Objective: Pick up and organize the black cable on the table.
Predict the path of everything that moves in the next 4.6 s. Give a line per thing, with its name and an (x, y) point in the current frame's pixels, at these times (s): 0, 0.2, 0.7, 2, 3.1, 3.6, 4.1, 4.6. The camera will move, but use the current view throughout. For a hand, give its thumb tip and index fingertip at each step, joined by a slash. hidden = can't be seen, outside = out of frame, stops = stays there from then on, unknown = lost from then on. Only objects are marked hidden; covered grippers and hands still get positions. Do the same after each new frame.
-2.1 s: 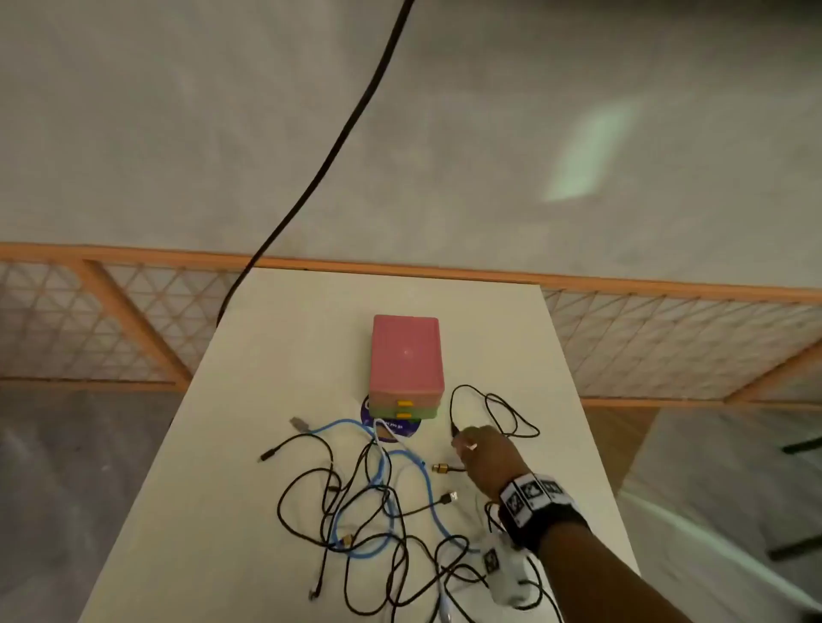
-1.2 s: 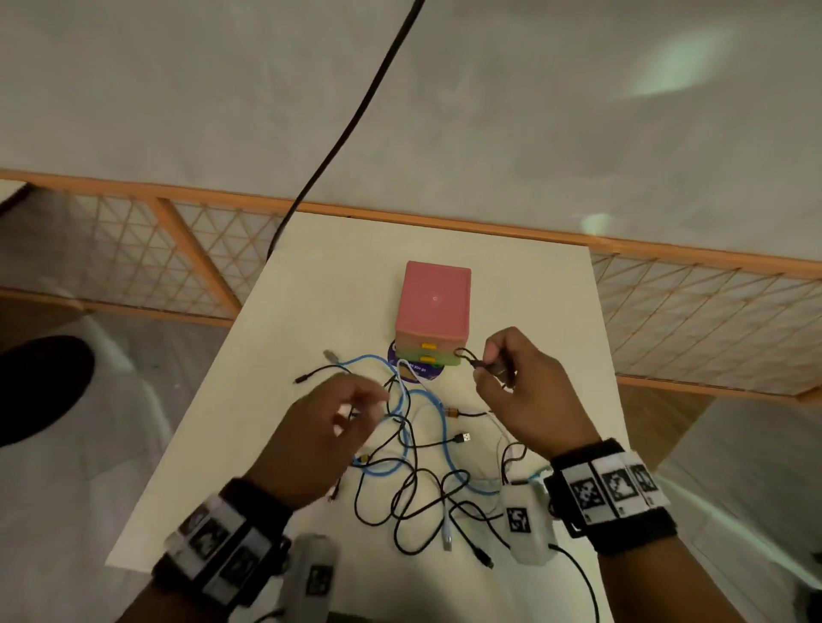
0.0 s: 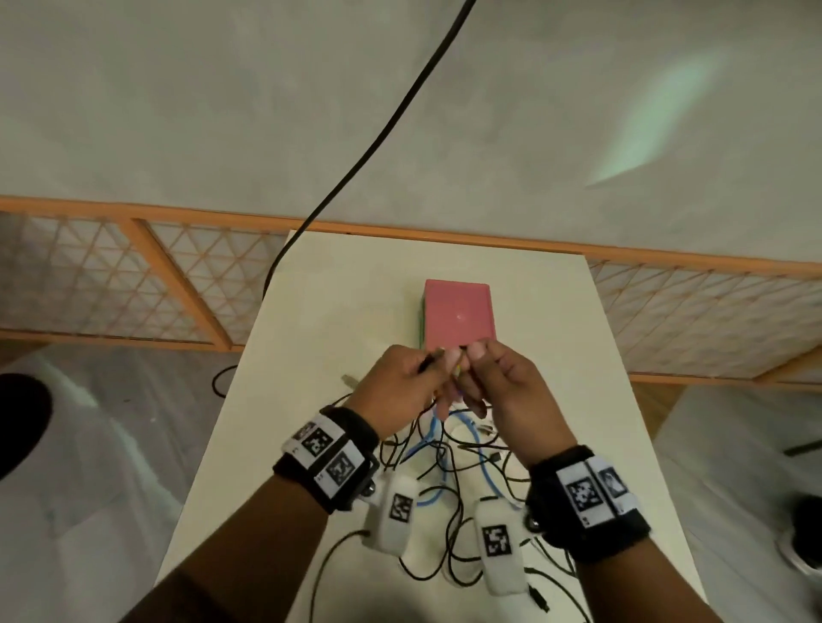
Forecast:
thin black USB cable: (443, 398) (454, 361) (440, 351) (450, 343) (430, 330) (418, 322) (418, 285) (385, 308)
left hand: (459, 352)/(451, 405) (444, 323)/(449, 365) (411, 305)/(426, 318) (425, 319)/(433, 344) (423, 330)/(427, 335) (464, 342)/(457, 367) (434, 329)/(439, 329) (452, 341)/(450, 359)
right hand: (471, 345)/(464, 378) (456, 364)/(452, 395) (476, 379)/(483, 416) (473, 380)/(478, 416) (476, 377)/(476, 409) (483, 372)/(478, 402) stops

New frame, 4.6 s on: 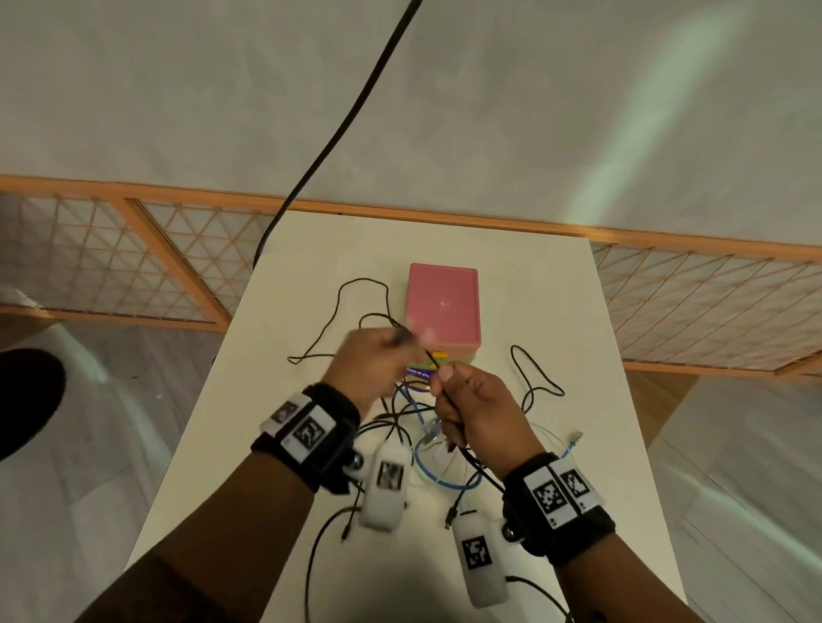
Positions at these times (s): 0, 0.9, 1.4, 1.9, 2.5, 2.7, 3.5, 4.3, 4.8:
thin black USB cable: (344, 295) (346, 269) (347, 273) (357, 276) (354, 279) (358, 278) (357, 285) stops
short black USB cable: hidden (388, 457) (388, 457) (386, 451) (408, 444) (420, 421) (423, 438) (427, 407) (405, 364)
left hand: (417, 331)/(417, 350) (364, 326)/(375, 341) (344, 358)/(348, 363) (379, 351)/(354, 367) (371, 348)/(372, 371) (379, 350)/(400, 375) (381, 304)/(380, 342) (443, 365)/(434, 390) (386, 318)/(391, 329)
right hand: (443, 370)/(436, 398) (420, 318)/(411, 326) (396, 299)/(395, 294) (390, 420)/(382, 426) (423, 413)/(422, 418) (437, 393)/(435, 406) (431, 416)/(437, 454) (425, 386)/(413, 415) (431, 394)/(425, 429)

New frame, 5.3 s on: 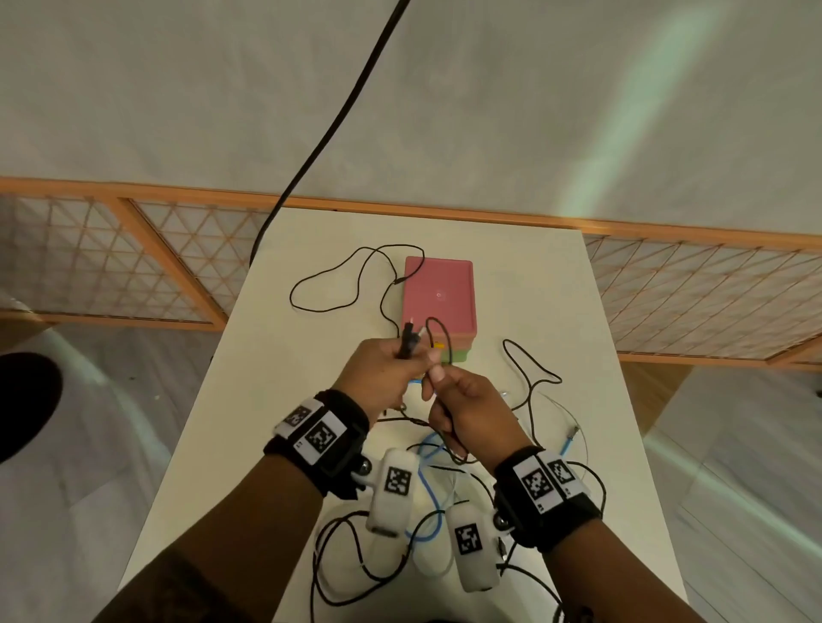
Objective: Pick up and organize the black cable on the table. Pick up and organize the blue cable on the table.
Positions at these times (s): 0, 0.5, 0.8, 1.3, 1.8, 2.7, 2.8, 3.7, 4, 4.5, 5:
thin black USB cable: (358, 277) (359, 276) (358, 273) (348, 259) (340, 254) (356, 255) (360, 256) (353, 264) stops
short black USB cable: (443, 340) (415, 347) (423, 306) (381, 288) (372, 285) (379, 267) (387, 277) (385, 306) (403, 307) (411, 305) (408, 299)
blue network cable: (428, 486) (428, 486) (428, 486) (428, 486) (428, 486) (428, 486) (429, 453) (430, 435) (434, 431) (441, 428) (447, 423)
left hand: (437, 349)/(431, 367) (388, 299)/(390, 323) (388, 304)/(379, 327) (384, 302)/(377, 329) (366, 331)/(355, 332) (390, 297)/(368, 326) (393, 304)/(371, 332) (393, 323)/(402, 343) (419, 316)/(436, 346) (430, 307)/(440, 340) (418, 286)/(432, 317)
right hand: (434, 368)/(429, 403) (440, 374)/(435, 407) (440, 370)/(434, 402) (431, 317)/(418, 318) (428, 254)/(433, 240) (473, 384)/(454, 385) (451, 390)/(438, 388) (455, 358)/(452, 371) (427, 359)/(430, 371) (427, 360)/(438, 378) (439, 347)/(431, 377)

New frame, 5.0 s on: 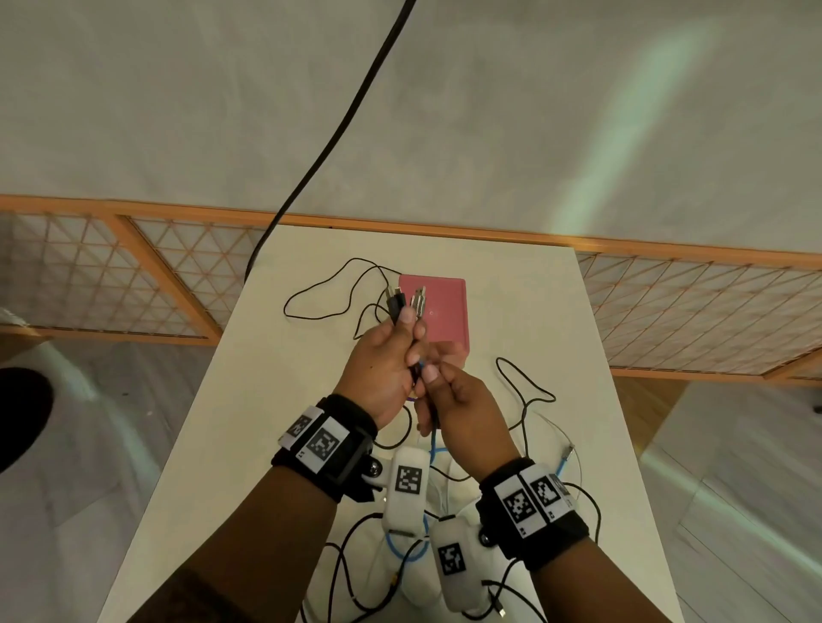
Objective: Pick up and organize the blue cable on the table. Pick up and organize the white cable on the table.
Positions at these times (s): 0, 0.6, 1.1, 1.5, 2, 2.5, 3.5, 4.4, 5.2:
thin black USB cable: (347, 290) (339, 295) (331, 302) (333, 301) (337, 292) (330, 285) (329, 292) (322, 276) (333, 284)
short black USB cable: (392, 328) (390, 349) (365, 333) (368, 341) (377, 329) (366, 343) (364, 338) (362, 335) (358, 343)
blue network cable: (433, 450) (444, 456) (412, 397) (414, 395) (416, 371) (393, 341) (366, 382) (351, 326) (328, 339)
left hand: (407, 308)/(421, 339) (436, 368)/(419, 389) (392, 311)/(408, 328) (388, 314)/(418, 361) (408, 321)/(414, 338) (375, 305)/(377, 321) (401, 337)/(393, 353) (339, 320)/(339, 330) (392, 348)/(392, 348)
right hand: (429, 368)/(421, 399) (455, 348)/(443, 373) (415, 355)/(401, 392) (426, 354)/(419, 390) (424, 361)/(425, 397) (414, 358)/(414, 393) (411, 360)/(412, 393) (414, 282)/(406, 275) (372, 306)/(359, 307)

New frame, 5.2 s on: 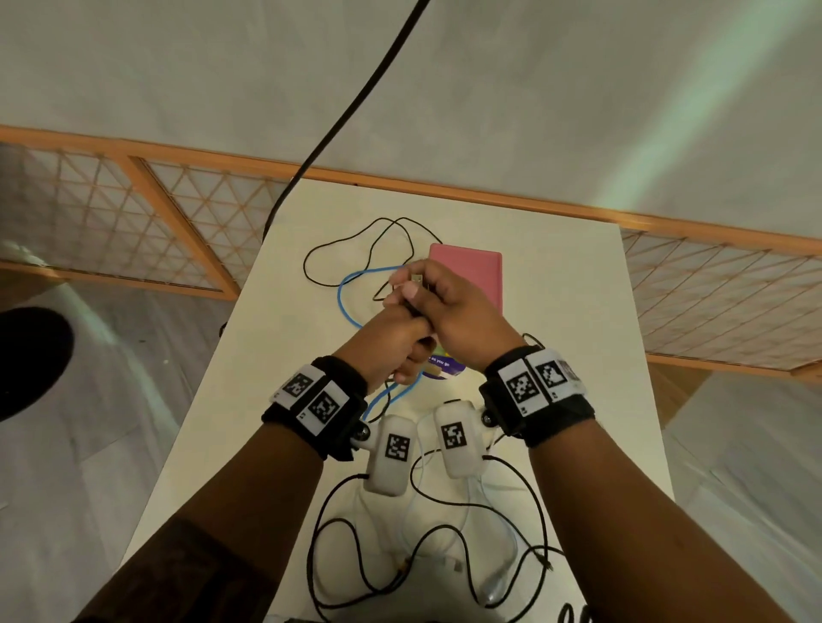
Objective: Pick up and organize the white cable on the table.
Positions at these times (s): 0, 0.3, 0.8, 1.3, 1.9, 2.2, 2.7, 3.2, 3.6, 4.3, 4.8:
short black USB cable: (392, 321) (399, 300) (404, 315) (397, 318) (424, 320) (425, 320) (429, 311) (434, 309) (419, 297) (418, 321) (421, 319)
blue network cable: (366, 321) (381, 339) (381, 339) (377, 332) (376, 335) (373, 337) (372, 335) (376, 334) (376, 327) (366, 319) (369, 326)
grayish-white cable: (462, 507) (462, 507) (462, 507) (462, 466) (551, 540) hidden (555, 574) (576, 519) (567, 471) (574, 450) (551, 411)
left hand: (428, 328)/(430, 330) (433, 287)/(414, 322) (432, 294)/(407, 338) (424, 304)/(399, 348) (480, 328)/(468, 372) (481, 336)/(464, 375) (466, 302)/(452, 365) (483, 330)/(467, 363) (458, 285)/(465, 332) (452, 339)/(422, 368) (468, 336)/(454, 366)
right hand: (410, 281)/(395, 282) (476, 289)/(458, 296) (498, 386)/(501, 405) (492, 386)/(503, 397) (463, 356)/(453, 332) (464, 355)/(487, 344) (449, 366)/(461, 374) (460, 365)/(451, 359) (450, 354)/(458, 370) (476, 361)/(453, 377) (461, 353)/(448, 388)

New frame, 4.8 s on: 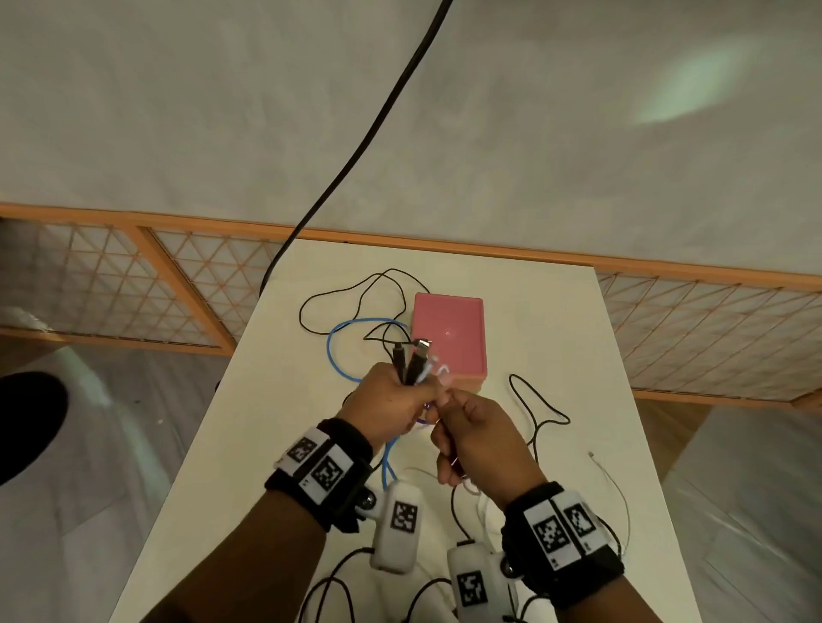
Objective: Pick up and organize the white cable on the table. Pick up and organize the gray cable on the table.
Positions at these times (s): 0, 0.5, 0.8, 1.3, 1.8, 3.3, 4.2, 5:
short black USB cable: (402, 364) (373, 348) (375, 351) (390, 366) (395, 366) (367, 362) (394, 354) (378, 372)
blue network cable: (353, 372) (377, 383) (378, 389) (362, 373) (365, 377) (360, 385) (368, 376) (363, 377)
grayish-white cable: (443, 417) (423, 387) (421, 387) (429, 383) (424, 394) (392, 354) (415, 380) (402, 372)
left hand: (447, 377)/(435, 407) (402, 333)/(402, 366) (402, 339)/(400, 378) (431, 373)/(416, 404) (439, 373)/(419, 398) (390, 382)/(376, 398) (429, 361)/(405, 391) (413, 375)/(380, 410)
right hand: (440, 394)/(430, 429) (441, 403)/(432, 435) (438, 406)/(429, 438) (440, 408)/(431, 437) (445, 415)/(437, 445) (405, 320)/(399, 311) (492, 371)/(470, 370) (474, 465)/(468, 453)

